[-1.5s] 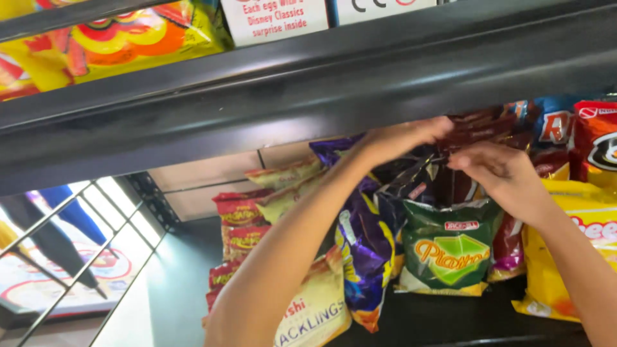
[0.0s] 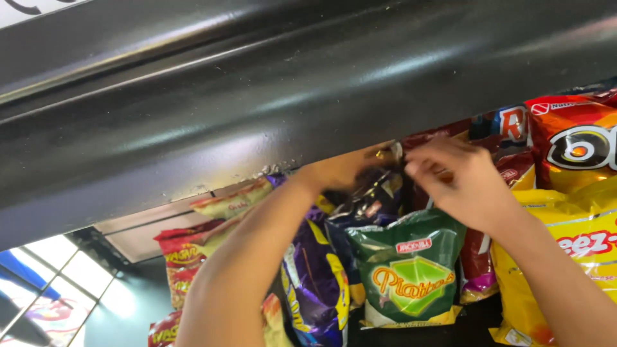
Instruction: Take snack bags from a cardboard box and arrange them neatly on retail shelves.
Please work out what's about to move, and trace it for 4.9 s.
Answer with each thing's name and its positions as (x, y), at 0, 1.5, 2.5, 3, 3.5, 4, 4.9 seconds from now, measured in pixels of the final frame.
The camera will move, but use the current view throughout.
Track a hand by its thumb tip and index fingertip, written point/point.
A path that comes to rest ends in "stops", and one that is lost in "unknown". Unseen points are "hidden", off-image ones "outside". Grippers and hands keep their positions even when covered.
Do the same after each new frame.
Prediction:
green Piattos chip bag: (409, 275) (409, 275) (413, 250) (393, 219) (393, 219) (393, 219) (408, 238)
black snack bag: (371, 198) (383, 189) (401, 167) stops
purple Cheese King bag: (316, 284) (316, 284) (316, 284) (345, 311) (351, 292) (347, 281) (338, 250)
purple Cheese King bag: (286, 181) (286, 181) (301, 184) (327, 175) (320, 173) (325, 176) (317, 187)
left hand: (364, 172)/(382, 154) (377, 179)/(377, 162) (309, 230)/(325, 199) (334, 177)/(334, 165) (359, 150)/(360, 127) (358, 129)/(346, 105) (333, 256)/(353, 218)
right hand: (415, 167)/(414, 157) (413, 164)/(428, 177) (393, 325)/(379, 275) (355, 331)/(374, 255) (377, 275)/(385, 257) (376, 262)/(382, 247) (407, 293)/(371, 241)

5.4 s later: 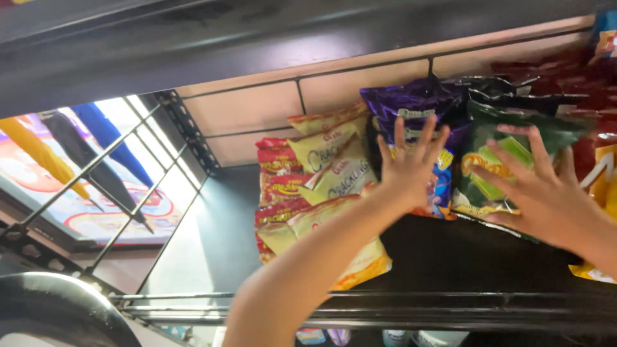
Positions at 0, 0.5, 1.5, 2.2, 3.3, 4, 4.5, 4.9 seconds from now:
green Piattos chip bag: (511, 169) (499, 180) (499, 180) (499, 180) (499, 180) (499, 180) hidden hidden
purple Cheese King bag: (424, 169) (430, 174) (430, 174) (430, 174) (428, 185) (436, 165) hidden hidden
Oishi Cracklings bag: (328, 241) (328, 241) (348, 202) (367, 190) (351, 190) stops
Oishi Cracklings bag: (339, 178) (358, 168) (353, 147) stops
red Nagaraya nut pack: (283, 242) (283, 242) (283, 242) (283, 242) (280, 227) (293, 202) (287, 207) (287, 207)
red Nagaraya nut pack: (282, 189) (282, 189) (282, 189) (282, 189) (282, 189) (282, 189) (278, 157) (258, 159)
red Nagaraya nut pack: (278, 159) (278, 159) (278, 159) (278, 159) (278, 159) (278, 159) (278, 159) (260, 139)
left hand: (424, 189)/(440, 123) (344, 177)/(358, 146) (342, 202)/(333, 151) (358, 235)/(375, 177) (259, 201)/(262, 190) (271, 171)/(242, 184) (258, 139)/(254, 138) (252, 145)/(260, 146)
right hand: (486, 220)/(473, 167) (380, 212)/(373, 183) (366, 196)/(385, 166) (380, 220)/(375, 166) (409, 204)/(404, 181) (410, 203)/(409, 181) (286, 157)/(286, 151) (269, 136)/(268, 131)

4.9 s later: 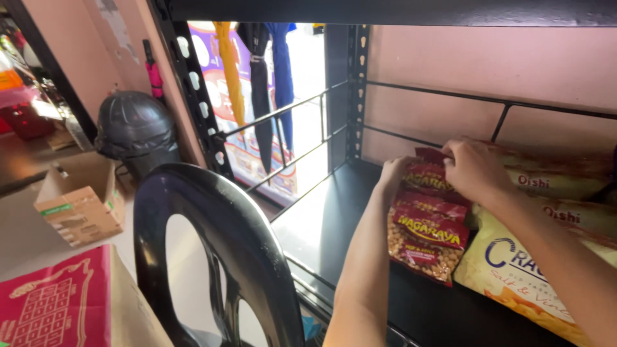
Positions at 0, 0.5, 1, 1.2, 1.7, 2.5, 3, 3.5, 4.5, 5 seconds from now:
red Nagaraya nut pack: (426, 243) (426, 243) (426, 243) (426, 243) (426, 243) (426, 243) (426, 243) (426, 243) (438, 234) (437, 231)
red Nagaraya nut pack: (428, 179) (432, 181) (444, 183) (448, 183) (442, 184) (445, 183) (450, 178) stops
red Nagaraya nut pack: (432, 157) (428, 160) (434, 156) (437, 157) (438, 157) (447, 160) stops
red Nagaraya nut pack: (430, 205) (430, 205) (430, 205) (430, 205) (430, 205) (430, 205) (436, 203) (435, 205) (440, 204) (442, 203)
left hand: (409, 157)/(416, 161) (407, 161)/(420, 166) (417, 161)/(423, 166) (419, 162)/(428, 168) (419, 162)/(431, 172) (435, 196)/(426, 173) (420, 212)/(408, 210) (420, 207)/(409, 197) (418, 189)/(399, 193) (413, 230)/(402, 220)
right hand: (447, 159)/(447, 153) (439, 155)/(438, 150) (448, 155)/(436, 153) (459, 160)/(450, 157) (456, 165)/(451, 156) (447, 181)/(450, 173) (452, 195)/(446, 192) (437, 210)/(442, 190) (451, 216)/(448, 210) (425, 249)/(422, 239)

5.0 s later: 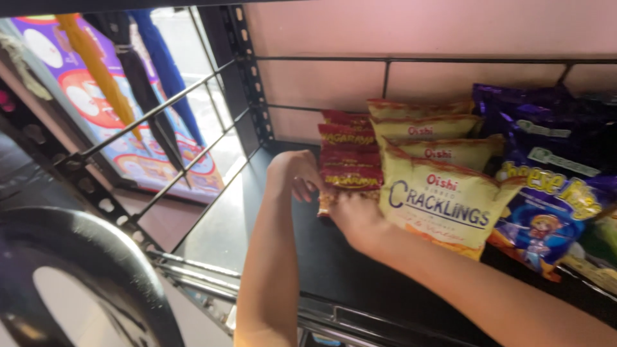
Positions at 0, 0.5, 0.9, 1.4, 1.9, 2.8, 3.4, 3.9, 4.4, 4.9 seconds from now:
green Piattos chip bag: (600, 253) (600, 253) (600, 253) (600, 253) outside outside stops
purple Cheese King bag: (550, 210) (550, 210) (550, 210) (538, 190) (539, 179) (544, 193) (516, 185) (480, 179) stops
Oishi Cracklings bag: (443, 207) (448, 206) (441, 211) (420, 198) (406, 208) stops
left hand: (328, 195)/(318, 189) (361, 131)/(356, 119) (453, 215)/(471, 160) (510, 244)/(532, 182) (592, 252)/outside outside (616, 273)/outside outside outside outside
right hand: (344, 211)/(339, 202) (391, 238)/(381, 207) (486, 252)/(453, 216) (522, 232)/(579, 156) outside outside outside outside outside outside

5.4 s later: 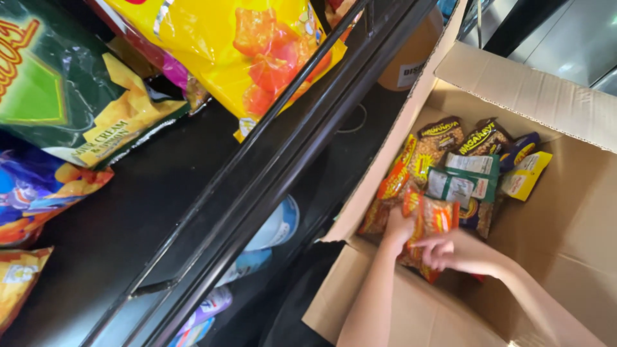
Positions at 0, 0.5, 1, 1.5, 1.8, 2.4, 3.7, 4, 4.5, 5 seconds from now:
orange Nagaraya nut pack: (430, 222) (423, 207) (417, 199) (395, 192) (395, 191) (432, 194) (395, 189) (428, 209) (469, 260) (430, 207)
teal Nagaraya nut pack: (450, 188) (450, 188) (450, 188) (448, 185) (440, 195) (442, 229) (420, 209) (429, 230) (458, 269) (434, 234)
yellow Nagaraya nut pack: (525, 176) (525, 176) (525, 176) (525, 176) (525, 176) (525, 176) (515, 173) (491, 199) (463, 204) (502, 157)
left hand: (421, 213)/(421, 208) (414, 198)/(415, 196) (422, 201)/(416, 187) (405, 199)/(393, 191) (401, 199)/(385, 191) (429, 207)/(427, 200) (422, 214)/(413, 200) (426, 229)/(413, 208) (447, 265)/(449, 253) (432, 233)/(417, 207)
right hand: (431, 260)/(416, 245) (442, 199)/(426, 200) (432, 211)/(428, 196) (460, 202)/(453, 186) (455, 214)/(448, 203) (433, 221)/(435, 211) (502, 168)/(531, 136) (482, 189)/(487, 167) (473, 192)/(462, 182) (490, 169)/(494, 164)

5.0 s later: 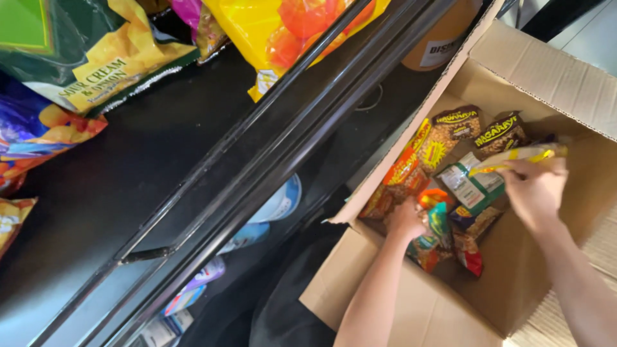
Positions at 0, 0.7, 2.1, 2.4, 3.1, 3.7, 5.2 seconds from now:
bunch of yellow Nagaraya packs: (431, 147) (415, 158) outside hidden outside outside outside
left hand: (432, 228)/(420, 201) (411, 187)/(400, 186) (311, 271)/(286, 206) unknown
right hand: (501, 170)/(507, 165) (453, 134)/(453, 133) unknown

